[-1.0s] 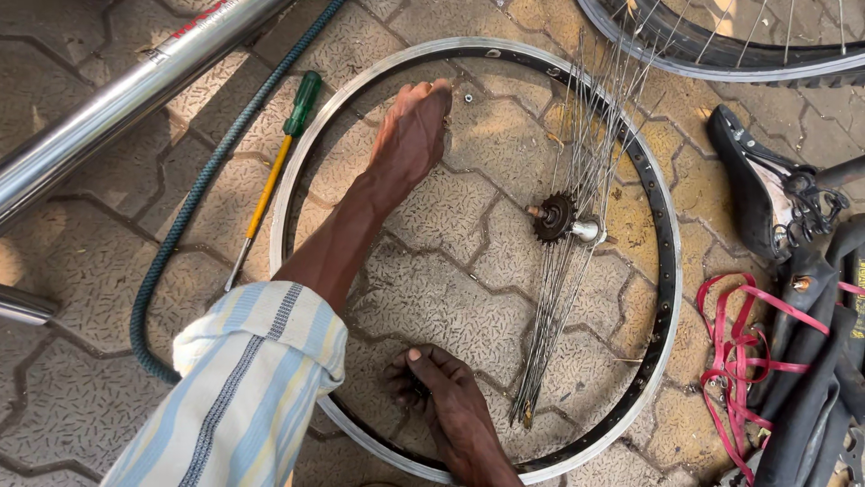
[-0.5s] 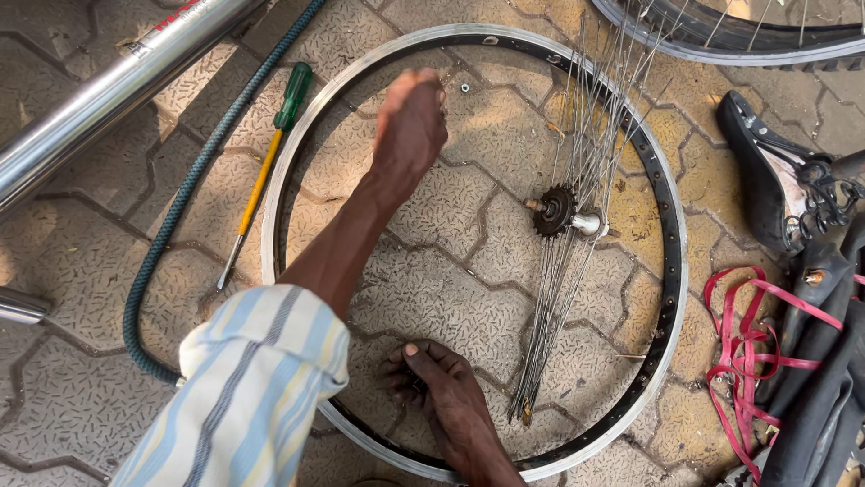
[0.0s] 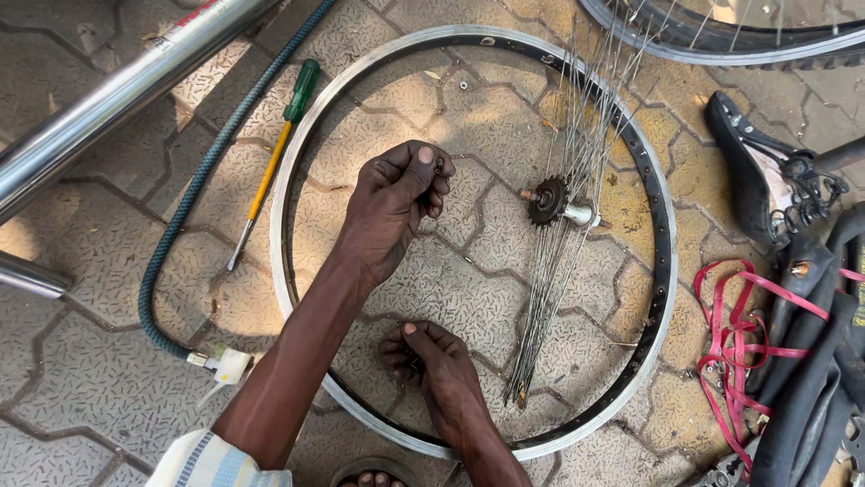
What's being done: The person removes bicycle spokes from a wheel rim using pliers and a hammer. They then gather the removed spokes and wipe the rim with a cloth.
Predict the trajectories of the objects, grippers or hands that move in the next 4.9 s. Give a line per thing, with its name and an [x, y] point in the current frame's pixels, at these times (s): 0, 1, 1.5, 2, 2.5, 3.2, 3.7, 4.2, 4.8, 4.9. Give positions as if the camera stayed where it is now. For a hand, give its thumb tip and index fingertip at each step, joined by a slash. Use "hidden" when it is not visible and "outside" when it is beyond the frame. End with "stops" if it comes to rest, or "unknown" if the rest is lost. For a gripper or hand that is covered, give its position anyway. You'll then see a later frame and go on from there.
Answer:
handful of small dark spoke nipples: [412, 363] [413, 361] [442, 350] [652, 469] [648, 480] outside stops
dark dotted cloth: hidden hidden hidden outside outside outside outside outside [465, 378] [462, 355]
left hand: [432, 150]/[446, 173] [378, 160]/[388, 169] [350, 158]/[361, 165] [508, 281]/[508, 279] [502, 306]/[504, 301] [498, 268]/[511, 279] [576, 408]/[618, 381] [415, 190]/[398, 162] [412, 203]/[404, 181] [392, 207]/[388, 194]
right hand: [408, 326]/[394, 336] [415, 321]/[401, 329] [464, 314]/[433, 317] [666, 430]/[651, 422] [628, 467]/[625, 458] outside outside/[756, 427] [652, 376]/[665, 362] [623, 358]/[653, 328] [573, 373]/[587, 336]

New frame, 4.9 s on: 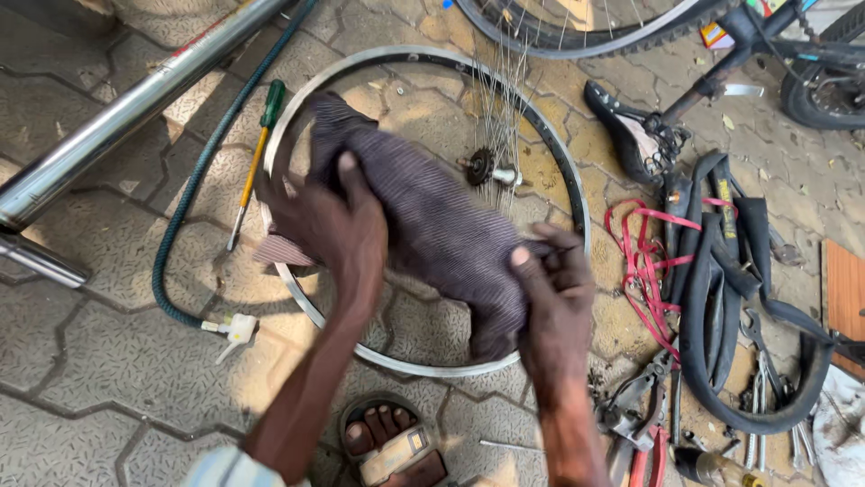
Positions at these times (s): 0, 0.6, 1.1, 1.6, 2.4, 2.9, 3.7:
dark dotted cloth: [426, 223] [391, 295] [426, 261] [459, 250] [411, 259] [375, 255] [437, 241]
left hand: [360, 178]/[354, 176] [406, 292]/[427, 298] [427, 251]/[459, 250] [495, 270]/[497, 221] [441, 252]/[444, 251] [393, 227]/[406, 241] [460, 258]/[481, 248]
right hand: [511, 267]/[517, 242] [386, 303]/[404, 248] [472, 246]/[475, 231] [539, 234]/[515, 222] [459, 262]/[421, 256] [427, 258]/[417, 215] [478, 214]/[487, 218]

